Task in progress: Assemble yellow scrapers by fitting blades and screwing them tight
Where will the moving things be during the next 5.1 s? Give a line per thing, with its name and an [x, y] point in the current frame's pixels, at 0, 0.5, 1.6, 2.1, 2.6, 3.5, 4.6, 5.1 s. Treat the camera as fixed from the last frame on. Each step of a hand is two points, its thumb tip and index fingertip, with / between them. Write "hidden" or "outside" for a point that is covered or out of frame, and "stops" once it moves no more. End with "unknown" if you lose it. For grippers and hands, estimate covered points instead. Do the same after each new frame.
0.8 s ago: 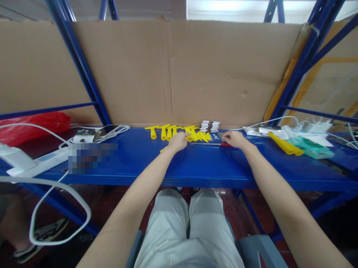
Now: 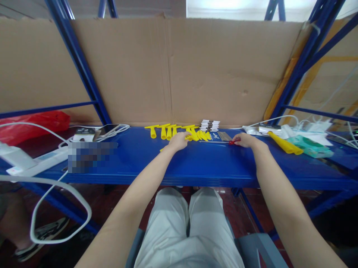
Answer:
metal scraper blade: hidden hidden hidden [227, 135] [218, 131] [197, 135] [199, 133] [200, 135]
red-handled screwdriver: [230, 143] [234, 143] [238, 143] stops
left hand: [186, 140]/[190, 135] [188, 140]/[192, 136] [189, 141]/[194, 136] [190, 141]/[194, 137] [190, 142]/[194, 137] [190, 143]/[194, 135] [191, 139]/[197, 134] [192, 140]/[199, 136]
right hand: [232, 143]/[231, 143] [235, 137]/[234, 138] [228, 140]/[233, 138] [226, 135]/[233, 136] [217, 132]/[217, 134] [203, 141]/[206, 142] [200, 142]/[202, 142] [198, 143]/[202, 142]

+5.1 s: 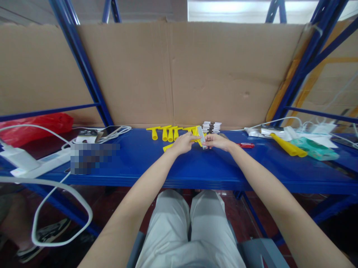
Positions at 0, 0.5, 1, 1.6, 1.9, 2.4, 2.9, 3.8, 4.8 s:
yellow scraper handle: [195, 139] [195, 137] [196, 140] [201, 144] [201, 144] [197, 143] stops
metal scraper blade: [202, 137] [202, 134] [204, 138] [210, 145] [210, 145] [204, 141] stops
yellow clamp plate: hidden hidden hidden hidden hidden hidden hidden [209, 137] [214, 132]
left hand: [193, 141]/[201, 137] [193, 140]/[201, 135] [194, 143]/[202, 139] [200, 146]/[207, 142] [200, 146]/[208, 140] [196, 144]/[202, 138] stops
right hand: [200, 145]/[203, 144] [200, 141]/[204, 141] [201, 144]/[203, 143] [202, 135]/[208, 138] [201, 134]/[208, 137] [215, 137]/[213, 140] [210, 140]/[210, 142] [211, 139]/[211, 139] [218, 129]/[217, 129]

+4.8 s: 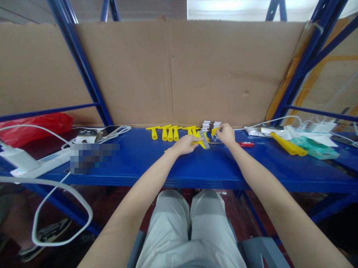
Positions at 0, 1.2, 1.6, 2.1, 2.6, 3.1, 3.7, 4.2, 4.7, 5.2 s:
yellow clamp plate: [214, 132] [210, 138] [205, 141] [202, 141] stops
right hand: [218, 129]/[217, 129] [206, 135]/[208, 135] [201, 136]/[205, 137] [201, 139]/[203, 139] [199, 140]/[198, 142] [198, 140]/[200, 146] [198, 139]/[199, 146] [197, 140]/[200, 147] [199, 142]/[196, 143] [197, 141]/[204, 143]

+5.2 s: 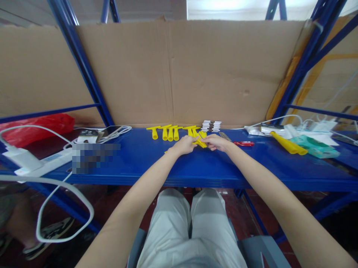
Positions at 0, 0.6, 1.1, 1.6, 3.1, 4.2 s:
left hand: [196, 145]/[199, 137] [196, 144]/[200, 138] [197, 142]/[202, 135] [197, 142]/[202, 136] [198, 146]/[202, 141] [201, 150]/[204, 146]
right hand: [197, 140]/[204, 142] [197, 140]/[204, 141] [203, 137]/[208, 138] [201, 138]/[207, 139] [217, 139]/[215, 139] [203, 139]/[203, 140]

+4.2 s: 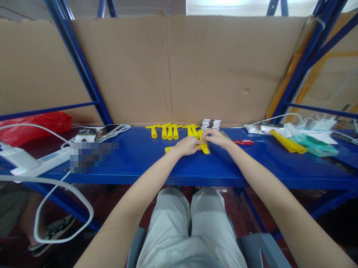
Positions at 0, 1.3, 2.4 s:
yellow scraper handle: [200, 146] [199, 145] [195, 139]
yellow clamp plate: [205, 146] [204, 145] [200, 138]
left hand: [200, 148]/[204, 145] [199, 147]/[203, 142] [196, 142]/[199, 137]

